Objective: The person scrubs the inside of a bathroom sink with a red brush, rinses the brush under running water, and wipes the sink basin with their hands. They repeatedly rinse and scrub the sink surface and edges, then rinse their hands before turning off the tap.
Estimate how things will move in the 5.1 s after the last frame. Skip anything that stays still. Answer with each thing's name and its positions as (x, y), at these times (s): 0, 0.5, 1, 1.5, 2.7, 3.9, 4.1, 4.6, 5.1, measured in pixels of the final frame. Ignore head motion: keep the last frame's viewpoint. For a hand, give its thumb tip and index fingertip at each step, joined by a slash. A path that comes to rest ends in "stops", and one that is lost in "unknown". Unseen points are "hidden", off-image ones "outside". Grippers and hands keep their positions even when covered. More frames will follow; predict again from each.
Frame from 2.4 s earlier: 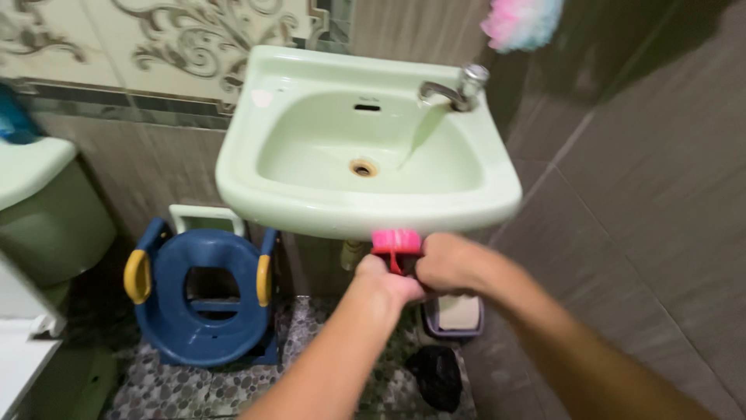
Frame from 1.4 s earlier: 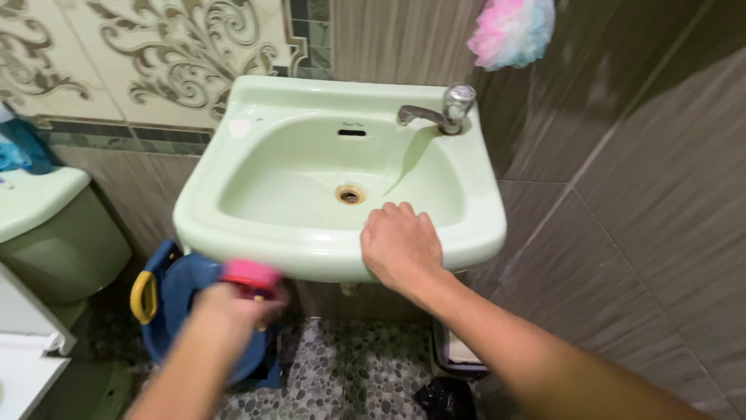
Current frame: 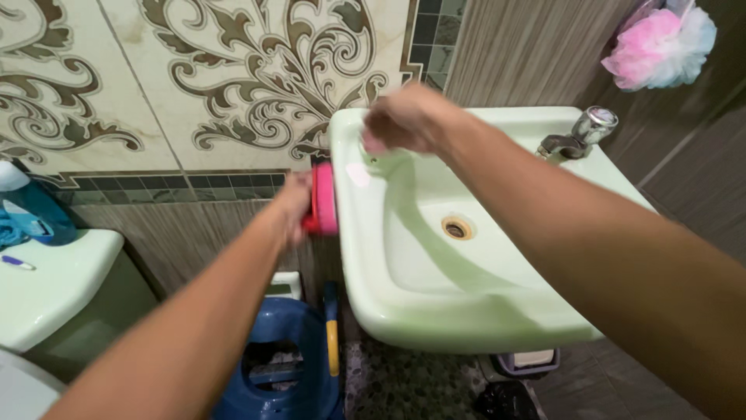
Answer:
red scrub brush with pink bristles: (322, 199) (314, 182) (307, 190) (324, 155) (321, 184) (338, 273) (352, 247) (421, 297) (470, 207)
left hand: (317, 176)/(325, 176) (310, 160)/(321, 163) (298, 162)/(302, 160) (316, 121)/(315, 124) (322, 151)/(315, 151) (333, 217)/(302, 212) (355, 213)/(331, 198) (442, 290)/(444, 267) (484, 232)/(482, 217)
right hand: (377, 119)/(377, 130) (470, 153)/(468, 156) (424, 149)/(426, 154) (378, 101)/(375, 108) (411, 134)/(402, 132) (442, 175)/(434, 185) (481, 192)/(476, 201) (526, 195)/(521, 202) (538, 191)/(539, 196)

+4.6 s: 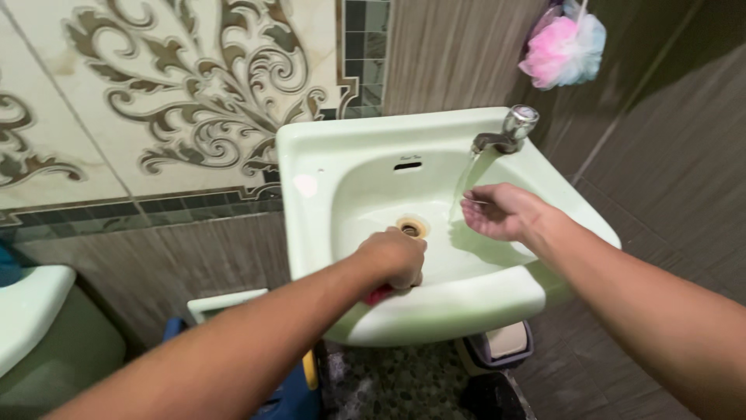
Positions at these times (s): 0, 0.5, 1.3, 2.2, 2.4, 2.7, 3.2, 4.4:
red scrub brush with pink bristles: (380, 293) (428, 205) (424, 202) (398, 242) (402, 273) (429, 267) (480, 237) (258, 194)
left hand: (399, 285)/(402, 263) (442, 228)/(441, 214) (428, 218)/(447, 212) (421, 227)/(405, 213) (419, 257)/(412, 232) (425, 239)/(401, 230) (285, 231)/(264, 215) (262, 249)/(274, 232)
right hand: (479, 189)/(475, 197) (491, 186)/(492, 190) (470, 192)/(467, 196) (440, 238)/(435, 233) (435, 238)/(433, 239) (417, 234)/(429, 248) (455, 251)/(438, 235) (276, 210)/(247, 183)

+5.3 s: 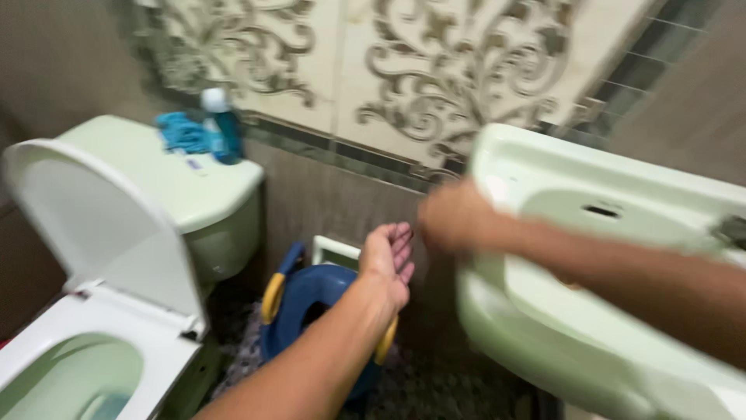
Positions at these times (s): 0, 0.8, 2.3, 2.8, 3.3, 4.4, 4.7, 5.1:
red scrub brush with pink bristles: hidden (642, 245) outside (577, 390) (510, 363) (443, 319) (433, 298) (437, 255)
left hand: (397, 226)/(412, 224) (588, 256)/(577, 218) (687, 322)/(695, 317) (514, 406)/(524, 394) (473, 384)/(482, 393) (441, 291)/(463, 294) (424, 267)/(434, 262) (439, 239)/(465, 240)
right hand: (442, 234)/(443, 226) (638, 255)/(659, 220) outside (622, 389)/(588, 372) (531, 356)/(507, 338) (592, 325)/(583, 336) (593, 326)/(589, 335) (597, 334)/(590, 341)

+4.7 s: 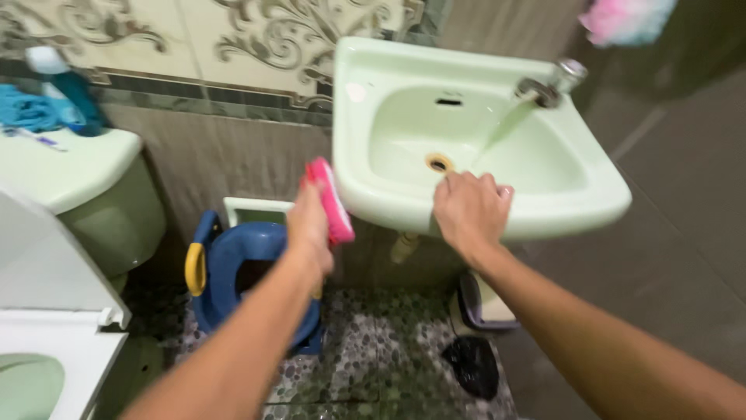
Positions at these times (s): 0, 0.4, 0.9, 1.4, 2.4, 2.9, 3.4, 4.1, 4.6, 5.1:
red scrub brush with pink bristles: (330, 202) (331, 169) (324, 140) (327, 132) (308, 71) (305, 81) (298, 73) (308, 70) (307, 61) (286, 78)
left hand: (314, 175)/(325, 172) (328, 153)/(353, 152) (321, 123)/(343, 121) (328, 101)/(318, 88) (306, 99)/(315, 71) (298, 96)/(316, 84) (293, 95)/(312, 86) (292, 96)/(311, 82) (290, 94)/(315, 79) (275, 117)/(299, 71)
right hand: (444, 181)/(447, 194) (447, 186)/(449, 197) (441, 182)/(437, 192) (443, 186)/(438, 194) (434, 183)/(428, 190) (482, 151)/(476, 156) (429, 72)/(420, 68) (502, 133)/(500, 127) (396, 8)/(377, 21) (525, 165)/(516, 160)

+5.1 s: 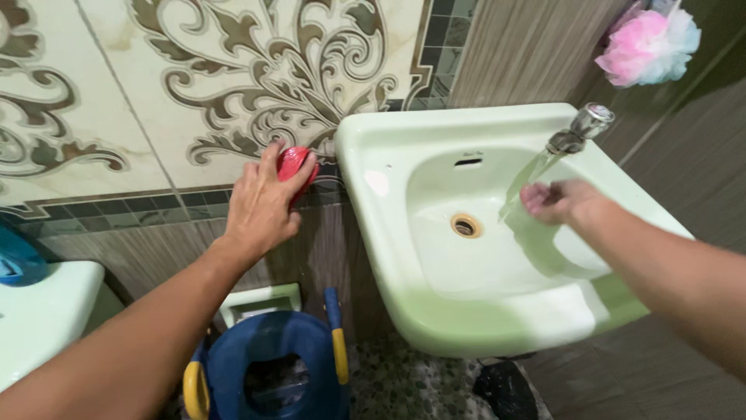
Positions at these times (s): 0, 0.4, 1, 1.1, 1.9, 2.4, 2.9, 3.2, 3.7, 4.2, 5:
red scrub brush with pink bristles: (296, 170) (284, 206) (527, 218) (534, 224) (556, 218) (532, 214) (543, 187) (562, 214) (523, 189) (513, 208) (500, 207)
left hand: (291, 218)/(313, 161) (278, 242)/(311, 190) (509, 234)/(533, 211) (519, 243)/(535, 221) (552, 218)/(535, 203) (471, 193)/(470, 197) (456, 189)/(456, 188) (447, 188)/(448, 195) (467, 176)/(467, 168) (471, 197)/(476, 177) (470, 206)/(465, 216)
right hand: (551, 191)/(542, 189) (485, 135)/(475, 139) (539, 158)/(532, 166) (545, 157)/(537, 165) (521, 179)/(508, 178) (520, 180)/(512, 173) (526, 193)/(518, 186) (540, 215)/(528, 209) (505, 213)/(504, 199) (502, 217)/(498, 206) (510, 158)/(523, 172)

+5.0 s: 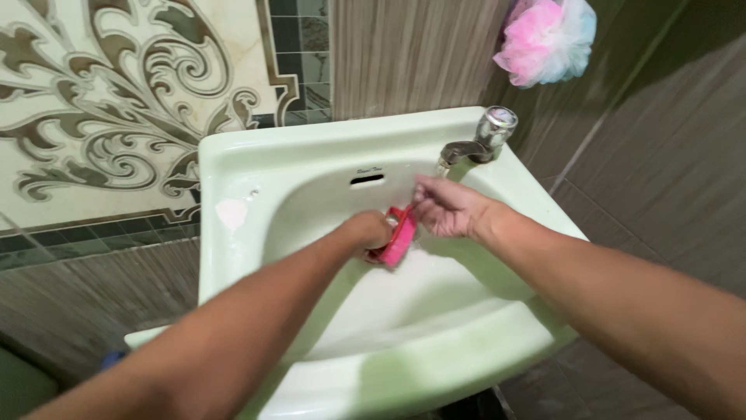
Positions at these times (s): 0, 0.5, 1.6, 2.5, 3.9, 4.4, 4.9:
red scrub brush with pink bristles: (394, 238) (405, 244) (393, 250) (393, 250) (312, 346) outside (471, 405)
chrome tap knob: (497, 125) (497, 125) (497, 125) (475, 117) (463, 137) stops
left hand: (384, 232)/(380, 243) (401, 228)/(393, 218) (456, 77)/(459, 86) (376, 201)/(379, 190) (280, 250)/(293, 238) (261, 376)/(276, 357) (295, 397)/(307, 384)
right hand: (407, 181)/(418, 198) (438, 175)/(437, 185) (521, 117)/(513, 116) (461, 108)/(493, 124) (308, 326)/(353, 324) (471, 378)/(458, 376) (469, 361)/(449, 357)

